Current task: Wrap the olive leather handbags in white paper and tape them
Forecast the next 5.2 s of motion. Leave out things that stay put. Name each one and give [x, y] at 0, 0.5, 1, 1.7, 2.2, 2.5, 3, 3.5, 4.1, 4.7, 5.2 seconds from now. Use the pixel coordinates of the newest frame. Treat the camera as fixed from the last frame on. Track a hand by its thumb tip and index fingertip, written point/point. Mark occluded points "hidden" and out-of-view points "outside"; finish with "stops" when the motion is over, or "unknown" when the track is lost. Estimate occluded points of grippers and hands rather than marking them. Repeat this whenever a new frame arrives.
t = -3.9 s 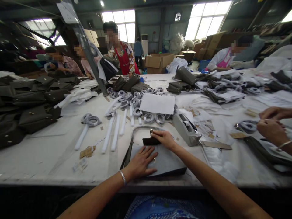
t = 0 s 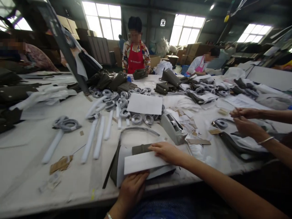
olive leather handbag: [142, 159] [141, 161] [142, 161] [136, 161] [136, 161] [136, 161] [136, 161] [142, 160] [144, 163] [143, 160] [143, 160]
white rectangular foam pad: [145, 162] [144, 164] [144, 164] [147, 164] [139, 165] [139, 165] [139, 165] [146, 158] [143, 159] [142, 160] [141, 161]
white foam tube: [89, 141] [89, 141] [89, 141] [89, 141] [89, 141] [95, 139] [107, 127] [159, 177] [167, 160] hidden hidden
left hand: [141, 181]/[148, 172] [142, 182]/[148, 174] [142, 182]/[149, 173] [149, 178]/[149, 162] [150, 175]/[150, 165] [153, 177]/[150, 164] [148, 177]/[150, 164] [142, 175]/[150, 162] [142, 178]/[150, 163] [133, 171]/[148, 164] [145, 174]/[152, 163]
right hand: [155, 157]/[148, 150] [149, 173]/[141, 160] [148, 173]/[139, 166] [146, 156]/[143, 157] [90, 146]/[86, 147] [83, 143]/[79, 143] [105, 151]/[102, 142] [179, 184]/[172, 180] [160, 183]/[154, 178] [173, 169]/[161, 158] [170, 168]/[161, 162]

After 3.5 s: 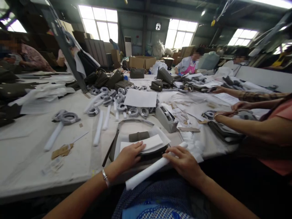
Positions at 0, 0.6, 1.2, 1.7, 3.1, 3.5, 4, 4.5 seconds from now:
olive leather handbag: [138, 145] [139, 146] [138, 143] [138, 143] [138, 143] [138, 143] [136, 143] [133, 142]
white rectangular foam pad: [141, 145] [139, 145] [138, 146] [137, 147] [135, 147] [135, 146] [132, 146] [129, 143]
white foam tube: [155, 167] [166, 152] hidden hidden [114, 163] [114, 163] [139, 154] [159, 146]
left hand: [138, 157]/[145, 146] [138, 160]/[145, 146] [129, 154]/[143, 147] [140, 156]/[147, 146] [142, 154]/[149, 147] [143, 155]/[152, 147] [141, 155]/[151, 148] [140, 153]/[147, 144]
right hand: [169, 157]/[163, 154] [153, 161]/[149, 157] [165, 151]/[154, 140] [162, 150]/[155, 145] [158, 151]/[152, 146] [164, 154]/[165, 143] [159, 155]/[159, 145] [157, 149]/[158, 142]

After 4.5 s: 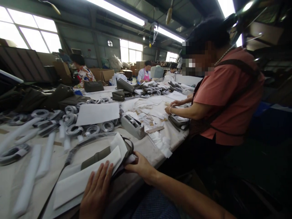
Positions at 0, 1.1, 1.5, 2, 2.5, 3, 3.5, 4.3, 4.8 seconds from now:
white rectangular foam pad: [89, 176] [91, 175] [92, 176] [92, 175] [93, 174] [95, 174] [95, 174] [93, 174] [86, 175]
thin translucent paper strip: hidden hidden hidden hidden hidden [159, 144] [159, 144] [143, 152] [134, 146]
left hand: [105, 182]/[112, 166] [105, 182]/[114, 166] [105, 182]/[114, 166] [106, 181]/[114, 165] [107, 181]/[115, 165] [108, 180]/[117, 165] [108, 181]/[118, 165] [107, 181]/[114, 165] [105, 178]/[106, 164]
right hand: [124, 166]/[127, 156] [155, 141]/[155, 140] [155, 136]/[154, 139] [157, 156]/[139, 158] outside/[156, 207] [159, 146]/[154, 138] [157, 135]/[153, 135] [139, 179]/[133, 176] unknown

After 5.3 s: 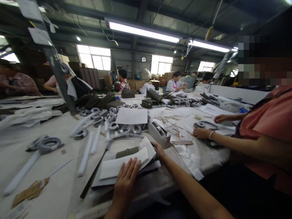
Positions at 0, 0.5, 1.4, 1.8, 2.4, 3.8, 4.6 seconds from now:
white rectangular foam pad: [125, 164] [130, 169] [131, 168] [127, 164] [129, 164] [126, 165] [130, 164]
thin translucent paper strip: [153, 146] [145, 143] [143, 139] [143, 153] [148, 161] [145, 162] [148, 160]
left hand: [132, 174]/[140, 163] [139, 179]/[147, 169] [139, 178]/[147, 168] [135, 173]/[143, 163] [137, 173]/[145, 163] [144, 171]/[146, 162] [145, 172]/[147, 162]
right hand: [149, 142]/[147, 142] [143, 145]/[141, 141] [142, 135]/[142, 136] [153, 155]/[148, 156] [154, 183]/[151, 176] [135, 153]/[136, 150] [157, 173]/[152, 168]

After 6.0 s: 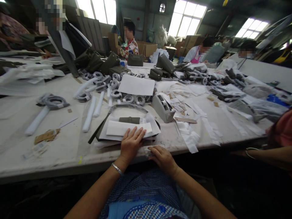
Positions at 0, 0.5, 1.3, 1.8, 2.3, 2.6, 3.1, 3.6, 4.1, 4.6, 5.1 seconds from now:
thin translucent paper strip: [147, 140] [147, 138] [148, 140] [147, 130] [147, 131] [147, 133] [146, 132] [146, 132] [147, 131] [147, 131] [145, 133]
piece of clear tape: hidden hidden hidden hidden hidden hidden hidden [171, 106] [176, 121] [177, 123] [147, 131]
right hand: [150, 155]/[148, 149] [153, 151]/[147, 151] [155, 152]/[149, 154] [149, 129]/[147, 131] [144, 131]/[145, 129] [144, 130]/[145, 129] [168, 103]/[168, 104] [171, 99]/[172, 104] [176, 118]/[176, 121] [179, 125]/[178, 127] [149, 138]/[153, 135]

